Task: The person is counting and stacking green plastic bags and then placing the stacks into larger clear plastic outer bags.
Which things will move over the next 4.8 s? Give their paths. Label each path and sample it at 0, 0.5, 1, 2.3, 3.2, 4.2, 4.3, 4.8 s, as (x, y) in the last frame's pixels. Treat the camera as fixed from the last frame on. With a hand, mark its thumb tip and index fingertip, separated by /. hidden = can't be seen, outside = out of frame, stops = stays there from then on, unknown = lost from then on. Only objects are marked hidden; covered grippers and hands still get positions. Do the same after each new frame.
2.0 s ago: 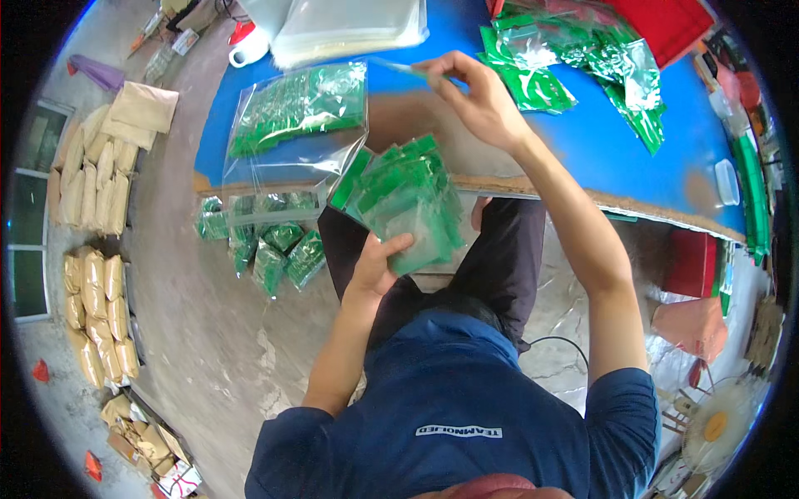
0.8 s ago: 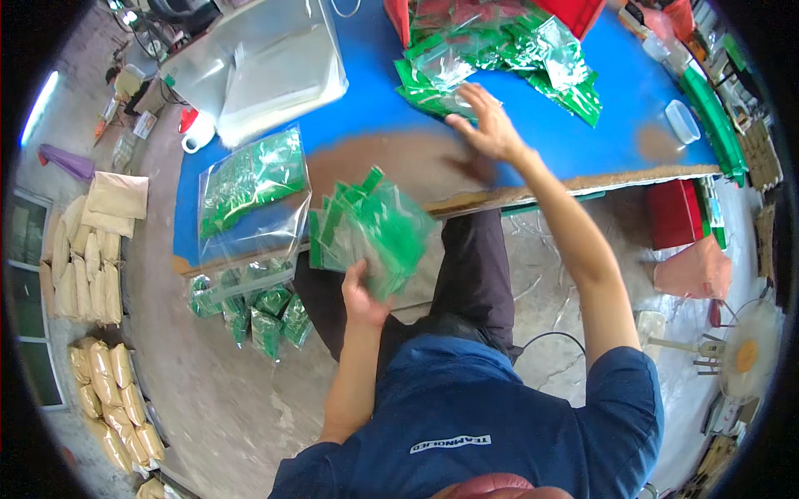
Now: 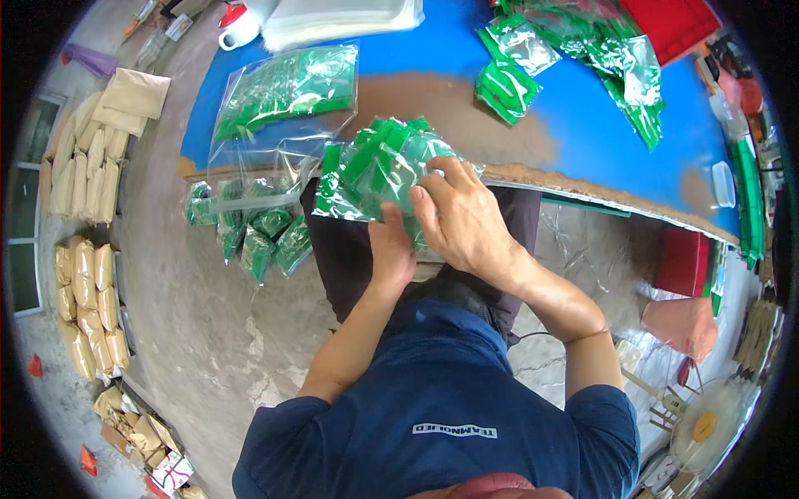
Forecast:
stack of green plastic bags: (381, 172) (374, 195) (415, 203) (422, 178) (424, 94) (419, 100) (423, 105) (405, 157)
single green plastic bag: (507, 91) (474, 139) hidden hidden hidden hidden hidden hidden
left hand: (383, 198)/(396, 180) (381, 238)/(365, 196) (404, 253)/(407, 197) (386, 223)/(405, 178) (435, 125)/(394, 53) (426, 153)/(407, 82) (431, 157)/(419, 93) (426, 191)/(420, 141)
right hand: (421, 194)/(428, 187) (479, 197)/(473, 146) (480, 97)/(482, 100) (477, 110)/(463, 134) (433, 140)/(457, 65) (426, 149)/(448, 93) (432, 150)/(456, 101) (471, 154)/(374, 188)

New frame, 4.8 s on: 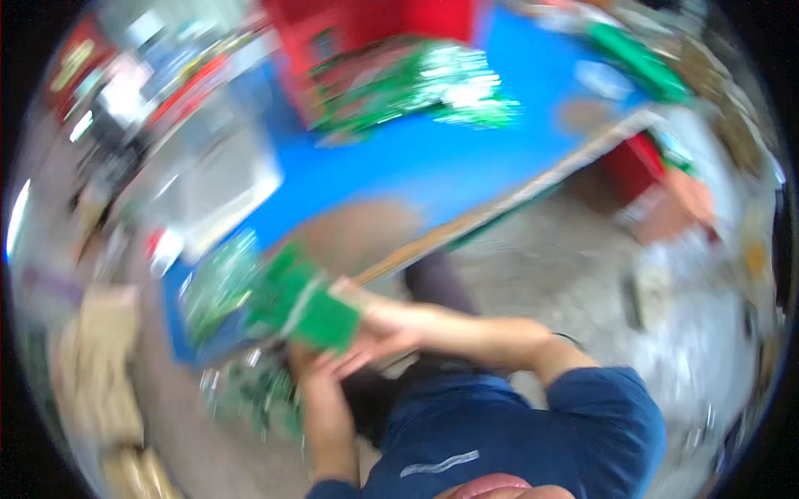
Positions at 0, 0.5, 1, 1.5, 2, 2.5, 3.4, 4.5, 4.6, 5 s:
stack of green plastic bags: (306, 306) (346, 312) (343, 306) (331, 220) (314, 318) (261, 267) (265, 263) hidden hidden hidden
clear outer bag with green bags inside: (225, 293) (225, 293) (225, 293) (225, 318) (233, 307) (259, 288) (297, 267) (307, 297) stops
pile of loose green plastic bags: (412, 87) (412, 87) (412, 87) (412, 87) (412, 87) (412, 87) (412, 87) (412, 87) (412, 87) (389, 96)
left hand: (330, 322)/(314, 284) (301, 317)/(310, 281) (299, 353)/(273, 331) (235, 365)/(216, 341) (250, 313)/(240, 302) (306, 242)/(296, 240) (228, 292)/(231, 271) (313, 310)/(286, 267) stops
right hand: (344, 275)/(305, 337) (360, 326)/(357, 275) (361, 319)/(353, 254) (341, 239)/(357, 184) (315, 309)/(302, 292) (278, 260)/(276, 258) (275, 272)/(288, 244) (362, 59)/(381, 29) (347, 57)/(371, 28) (348, 91)/(374, 61)

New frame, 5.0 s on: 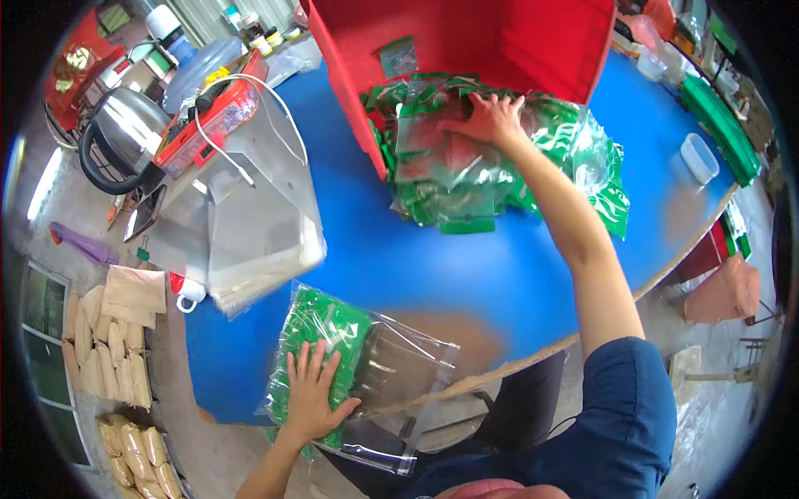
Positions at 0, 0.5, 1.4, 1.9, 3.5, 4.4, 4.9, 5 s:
clear outer bag with green bags inside: (356, 372) (325, 373) (268, 394) (275, 398) stops
pile of loose green plastic bags: (493, 152) (507, 212) (457, 242) stops
stack of green plastic bags: hidden hidden hidden (512, 356) (354, 431) (400, 405) (416, 409) (411, 411)
left hand: (359, 402)/(336, 353) (326, 396)/(307, 351) (313, 444)/(305, 428) (488, 409)/(486, 378) (377, 451)/(363, 425) (410, 424)/(397, 399) (418, 434)/(420, 409) (415, 439)/(420, 414)
right hand: (442, 132)/(475, 95) (444, 197)/(474, 138) (562, 301)/(584, 247) (534, 370)/(532, 344) (408, 386)/(383, 373) (458, 373)/(456, 336) (451, 378)/(445, 337) (451, 383)/(445, 344)

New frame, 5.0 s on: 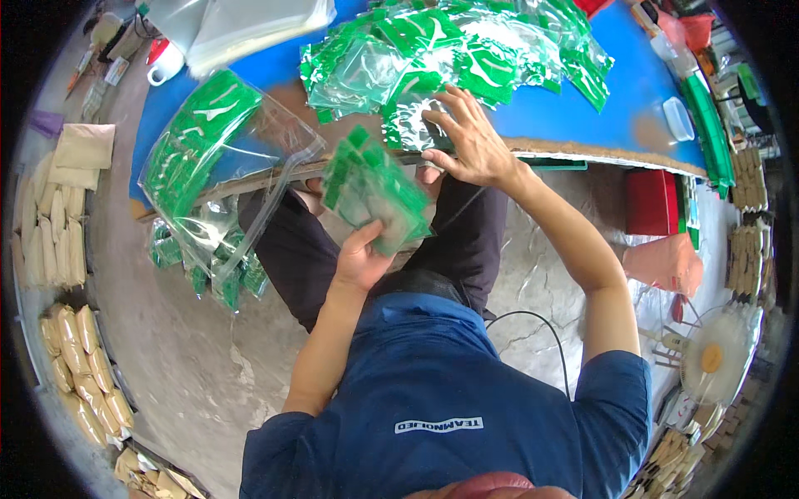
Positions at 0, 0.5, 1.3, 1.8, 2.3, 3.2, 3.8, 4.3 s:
stack of green plastic bags: (375, 190) (381, 178) (341, 182) (334, 187) (333, 181) (317, 187) (327, 186) (327, 192)
left hand: (374, 223)/(382, 199) (385, 202)/(383, 179) (355, 224)/(347, 190) (345, 219)/(342, 190) (333, 212)/(330, 188) (327, 217)/(330, 197) (335, 220)/(333, 194) (329, 226)/(328, 202)
right hand: (427, 154)/(429, 113) (432, 155)/(421, 119) (388, 104)/(382, 88) (379, 140)/(369, 93) (373, 127)/(374, 131) (373, 179)/(360, 157) (349, 110)/(345, 83) (366, 132)/(363, 101)

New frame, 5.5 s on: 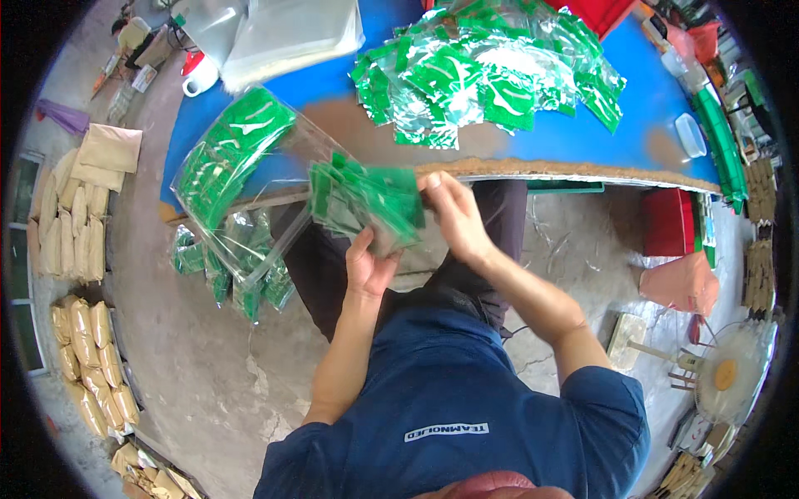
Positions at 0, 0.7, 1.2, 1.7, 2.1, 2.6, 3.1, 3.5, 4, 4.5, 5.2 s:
stack of green plastic bags: (365, 202) (355, 207) (372, 214) (371, 213) (352, 216) (360, 214) (370, 192) (388, 194) (383, 190) (381, 202) (389, 226)
single green plastic bag: (424, 125) (419, 167) hidden hidden hidden hidden hidden hidden hidden hidden hidden
single green plastic bag: hidden hidden (430, 121) (427, 148) (514, 249) hidden hidden hidden hidden hidden hidden
single green plastic bag: hidden hidden hidden hidden (427, 126) (427, 126) (444, 159) hidden hidden hidden hidden
single green plastic bag: hidden hidden hidden hidden hidden hidden hidden hidden hidden (437, 138) (461, 147)
left hand: (366, 233)/(383, 206) (343, 246)/(360, 209) (370, 255)/(380, 222) (363, 252)/(378, 228) (336, 257)/(356, 230) (346, 248)/(362, 226) (382, 217)/(374, 192) (397, 214)/(390, 189) (372, 224)/(389, 193) (369, 233)/(386, 198) (387, 266)/(387, 226)
right hand: (423, 184)/(416, 183) (432, 169)/(427, 154) (436, 161)/(448, 114) (456, 176)/(447, 143) (537, 241)/(527, 243) (446, 171)/(451, 127) (452, 131)/(444, 151) (468, 113)/(465, 111) (438, 169)/(431, 166) (450, 167)/(461, 145) (480, 172)/(473, 160)

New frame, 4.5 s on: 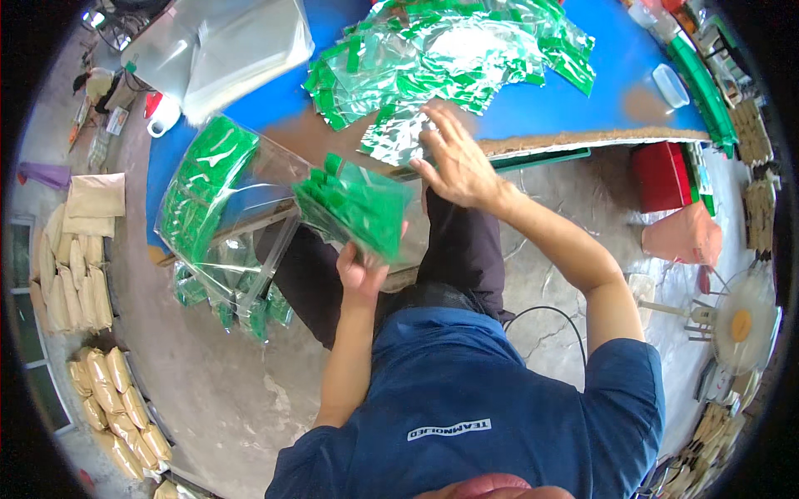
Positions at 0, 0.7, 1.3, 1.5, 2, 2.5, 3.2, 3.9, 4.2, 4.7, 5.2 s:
stack of green plastic bags: (353, 210) (365, 233) (318, 243) (335, 253) (380, 238) (340, 205) (337, 209) (356, 216) (348, 107) (392, 102) (402, 107)
single green plastic bag: (397, 135) (423, 140) hidden hidden hidden hidden hidden hidden hidden hidden hidden
single green plastic bag: hidden hidden (418, 124) (418, 151) hidden hidden hidden hidden hidden hidden hidden
left hand: (346, 244)/(359, 204) (370, 274)/(364, 233) (313, 278)/(332, 231) (319, 293)/(334, 242) (385, 288)/(380, 237) (338, 241)/(356, 205) (347, 241)/(357, 220) (350, 257)/(352, 226) (374, 164)/(349, 124) (409, 138)/(373, 81) (421, 126)/(361, 63)
right hand: (416, 161)/(424, 137) (446, 162)/(437, 151) (421, 190)/(415, 133) (440, 175)/(426, 150) (394, 142)/(404, 115) (395, 165)/(377, 147) (388, 173)/(362, 164) (385, 164)/(398, 129) (394, 168)/(425, 38) (409, 150)/(425, 74) (418, 146)/(425, 69)

